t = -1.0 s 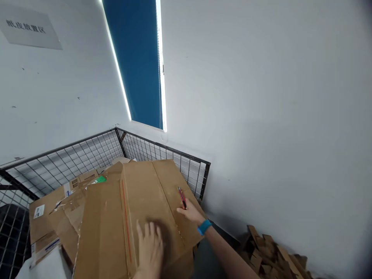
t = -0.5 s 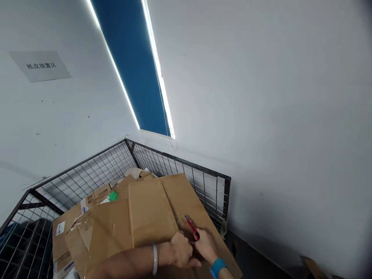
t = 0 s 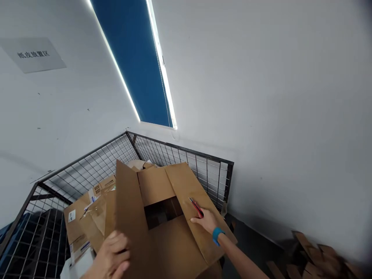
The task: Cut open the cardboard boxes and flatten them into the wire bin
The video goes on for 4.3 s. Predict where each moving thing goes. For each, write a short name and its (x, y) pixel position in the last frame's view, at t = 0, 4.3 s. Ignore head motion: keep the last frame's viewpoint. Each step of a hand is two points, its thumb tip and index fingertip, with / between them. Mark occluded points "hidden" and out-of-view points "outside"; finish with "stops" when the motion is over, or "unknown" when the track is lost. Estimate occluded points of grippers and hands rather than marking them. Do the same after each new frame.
red utility knife: (197, 208) (171, 182)
brown cardboard box: (166, 221) (135, 248)
left hand: (127, 265)/(135, 262) (189, 276)/(181, 257)
right hand: (194, 219)/(201, 219) (166, 194)/(170, 178)

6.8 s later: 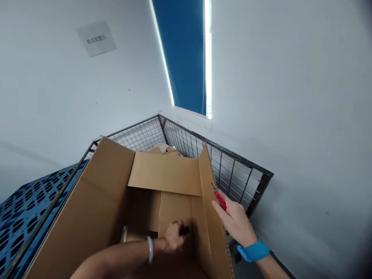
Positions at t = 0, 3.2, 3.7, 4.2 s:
red utility knife: (220, 199) (151, 123) (138, 187) (142, 190)
brown cardboard box: (148, 213) (138, 142) (142, 151) (142, 151)
left hand: (182, 240)/(185, 232) (56, 178)/(58, 183) (130, 219)/(124, 207) (130, 224)/(125, 208)
right hand: (214, 199)/(213, 190) (147, 128)/(150, 133) (142, 187)/(142, 189) (147, 190)/(144, 190)

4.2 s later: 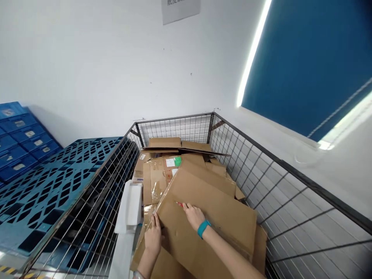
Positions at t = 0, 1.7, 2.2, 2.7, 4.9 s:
red utility knife: (181, 204) (195, 187) (195, 188) (228, 202) hidden
brown cardboard box: (198, 229) (194, 208) (187, 230) (204, 235) hidden
left hand: (160, 238)/(156, 214) (207, 220)/(203, 216) unknown
right hand: (189, 209)/(183, 206) (195, 199)/(197, 195) (193, 194)/(196, 195) (223, 198)/(219, 199) unknown

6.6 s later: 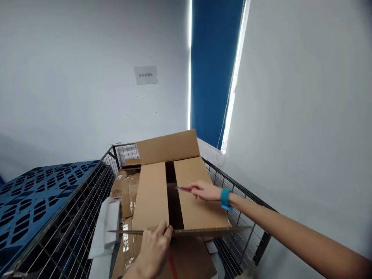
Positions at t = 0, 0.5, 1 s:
red utility knife: (185, 189) (196, 188) (230, 201)
brown cardboard box: (173, 190) (167, 195) (177, 197)
left hand: (159, 234)/(169, 233) (154, 248)/(154, 247) (160, 212)/(160, 216)
right hand: (182, 193)/(184, 200) (190, 195)/(201, 198) (241, 202)/(229, 193)

